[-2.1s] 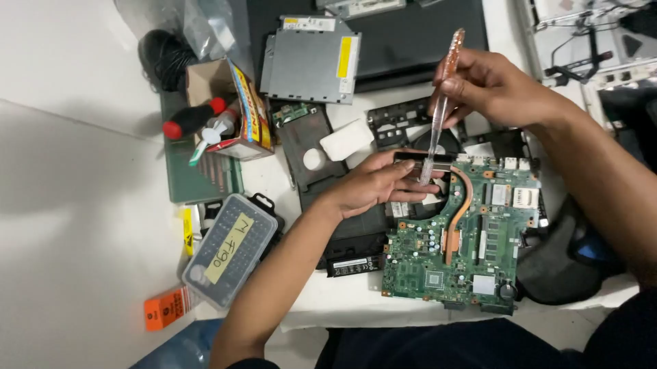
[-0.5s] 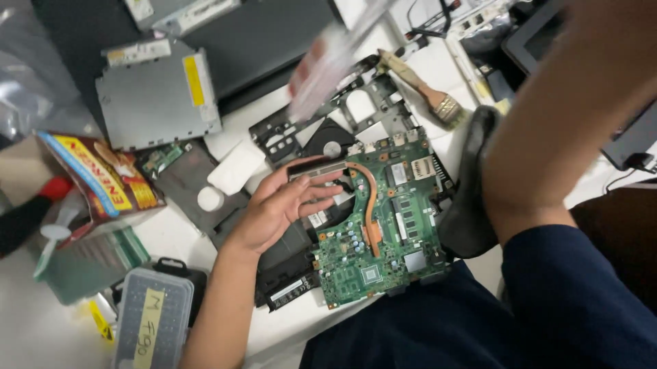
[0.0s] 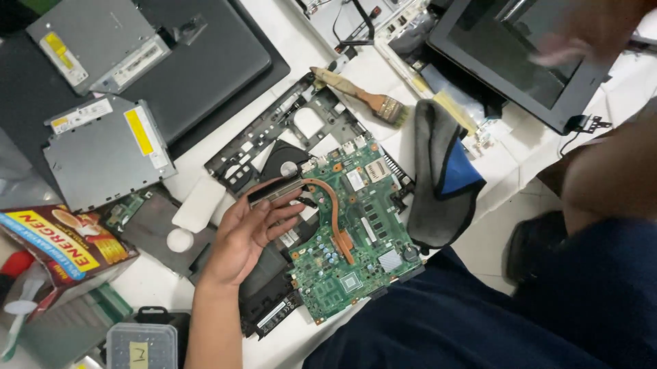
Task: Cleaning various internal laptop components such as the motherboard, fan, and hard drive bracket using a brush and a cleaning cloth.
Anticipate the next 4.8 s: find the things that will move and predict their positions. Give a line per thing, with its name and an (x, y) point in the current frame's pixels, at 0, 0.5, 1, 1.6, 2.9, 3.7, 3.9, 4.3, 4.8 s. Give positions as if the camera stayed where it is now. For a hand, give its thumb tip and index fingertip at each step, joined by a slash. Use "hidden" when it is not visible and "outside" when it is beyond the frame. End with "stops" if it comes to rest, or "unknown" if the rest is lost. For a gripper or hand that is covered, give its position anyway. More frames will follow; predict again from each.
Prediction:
clear and orange toothbrush: hidden (505, 163) (512, 168) (623, 164) (602, 118) (534, 126) (526, 113) (505, 103) (505, 100)
ASUS laptop screen panel: (524, 46) (524, 46) (524, 46) (524, 46) (536, 22) (531, 21) (522, 19) (512, 20) (509, 33)
gray and blue cleaning cloth: (443, 176) (443, 176) (443, 176) (443, 176) (443, 176) (443, 176) (443, 176) (443, 176) (434, 163)
left hand: (266, 204)/(281, 181) (267, 205)/(270, 207) (266, 205)/(263, 207) (264, 207)/(280, 182) (266, 206)/(281, 190) (265, 204)/(280, 192) (265, 204)/(281, 187) stops
right hand: (608, 45)/(597, 30) (467, 153)/(476, 129) (474, 155)/(475, 132) (607, 126)/(602, 119) (577, 87)/(592, 80) (459, 134)/(478, 82) (445, 122)/(473, 68) (429, 120)/(458, 70) (431, 106)/(423, 80)

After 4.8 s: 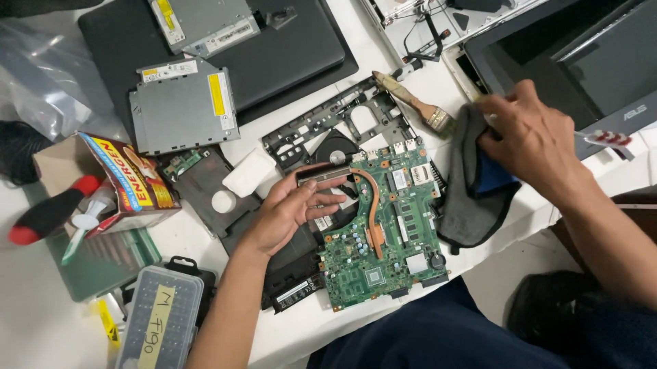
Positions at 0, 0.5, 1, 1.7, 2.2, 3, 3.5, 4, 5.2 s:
clear and orange toothbrush: (560, 131) (533, 149) (514, 133) (539, 121) (478, 118) (361, 111) (353, 116) (359, 116) (365, 102)
ASUS laptop screen panel: (575, 67) (575, 67) (508, 77) (504, 88) (483, 80) stops
gray and blue cleaning cloth: (477, 179) (479, 189) (460, 194) stops
left hand: (313, 184)/(329, 171) (315, 183)/(330, 172) (311, 183)/(325, 173) (309, 182)/(317, 160) (313, 177)/(326, 159) (324, 192)/(325, 163) stops
right hand: (484, 126)/(481, 101) (508, 153)/(485, 139) (494, 150)/(504, 108) (515, 144)/(518, 109) unknown

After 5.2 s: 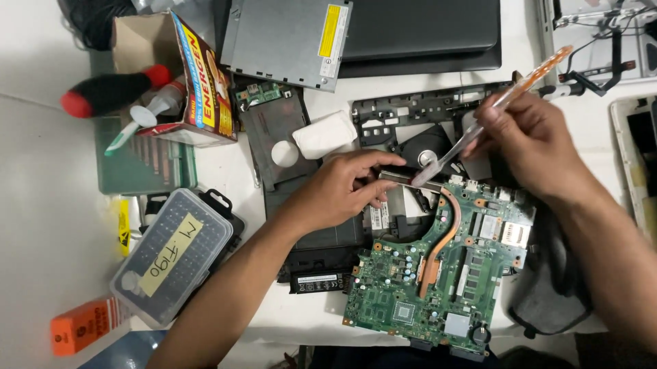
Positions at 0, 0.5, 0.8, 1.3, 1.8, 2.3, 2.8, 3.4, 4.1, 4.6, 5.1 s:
clear and orange toothbrush: (491, 113) (504, 109) (504, 121) (500, 119) (494, 128) (502, 120) (508, 111) (489, 125) (514, 105) (506, 111) (492, 126)
right hand: (477, 121)/(469, 130) (487, 124)/(479, 128) (487, 129)/(485, 129) (483, 128)/(482, 131) (477, 136)/(474, 135) (489, 119)/(480, 129) (491, 109)/(485, 123) (490, 122)/(484, 128) (506, 110)/(498, 116) (497, 116)/(489, 124) (485, 133)/(474, 139)

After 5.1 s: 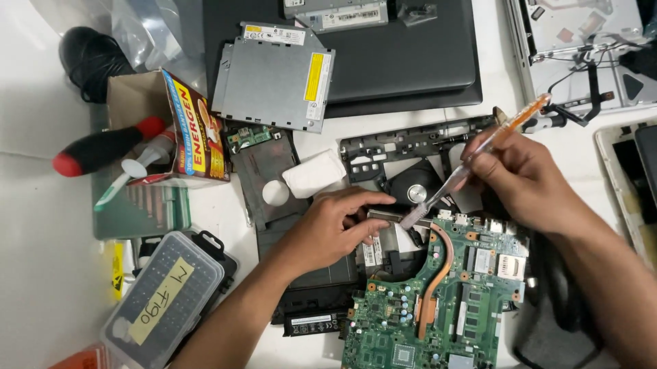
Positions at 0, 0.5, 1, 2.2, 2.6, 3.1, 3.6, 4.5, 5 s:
clear and orange toothbrush: (474, 161) (476, 161) (468, 172) (452, 190) (476, 173) (481, 163) (539, 184) (493, 184) (492, 184)
green laptop motherboard: (436, 297) (438, 297) (443, 288) (434, 312) stops
white rectangular pad: (314, 173) (314, 173) (314, 173) (314, 173) (314, 173) (314, 173) (314, 174) (243, 184) (224, 218)
left hand: (381, 227)/(394, 200) (381, 227)/(395, 201) (382, 227)/(395, 201) (379, 227)/(395, 201) (381, 227)/(395, 200) (382, 231)/(395, 205) (329, 197)/(314, 153) (226, 199)/(231, 189) (195, 221)/(217, 223)
right hand: (468, 168)/(458, 173) (469, 170)/(459, 175) (468, 171)/(457, 179) (454, 173)/(443, 174) (460, 169)/(452, 166) (482, 150)/(472, 156) (505, 149)/(522, 166) (479, 172)/(504, 159) (476, 178)/(498, 165)

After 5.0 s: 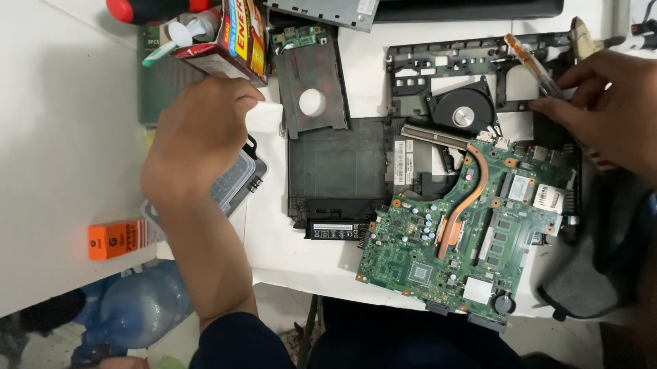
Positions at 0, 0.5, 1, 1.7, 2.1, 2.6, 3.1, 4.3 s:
clear and orange toothbrush: (557, 99) (563, 95) (567, 92) (569, 88) (550, 100) stops
white rectangular pad: (261, 117) (161, 108) (169, 112) stops
screwdriver bit case with labeled clear lid: (224, 184) (224, 184) (224, 184) (206, 181) (208, 180) (213, 179) (192, 188) (192, 188)
black and silver screwdriver handle: hidden hidden hidden hidden hidden outside outside (442, 168)
left hand: (235, 103)/(255, 114) (136, 107)/(167, 98) (124, 112)/(105, 94) (234, 222)/(174, 154) (226, 218)/(177, 153) (240, 209)/(199, 147) (399, 204)/(423, 132) (432, 232)/(425, 205)
right hand: (534, 106)/(564, 92) (548, 95)/(571, 80) (551, 95)/(571, 83) (558, 95)/(582, 83) (608, 69)/(621, 68) (612, 78)/(612, 25) outside (428, 231)/(414, 189)

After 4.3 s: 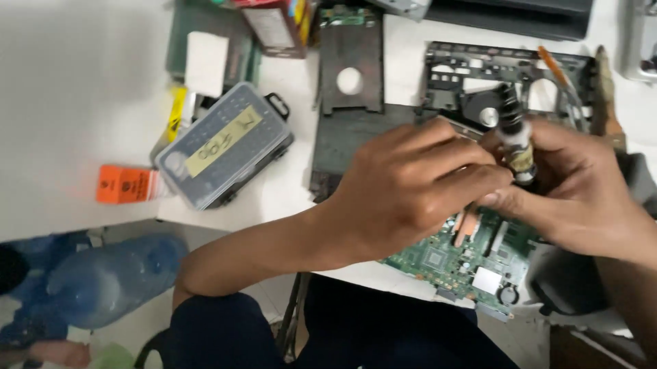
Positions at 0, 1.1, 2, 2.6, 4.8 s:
screwdriver bit case with labeled clear lid: (224, 145) (216, 136) (184, 133) (184, 134) (224, 132)
black and silver screwdriver handle: (516, 138) (299, 112) (230, 159) (231, 169) (535, 214)
left hand: (501, 197)/(497, 171) (226, 168)/(208, 119) (182, 132)/(154, 102) (183, 139)/(154, 104) (268, 168)/(221, 99)
right hand: (485, 202)/(473, 162) (304, 141)/(300, 132) (250, 147)/(230, 156) (261, 152)/(229, 164) (546, 184)/(498, 168)

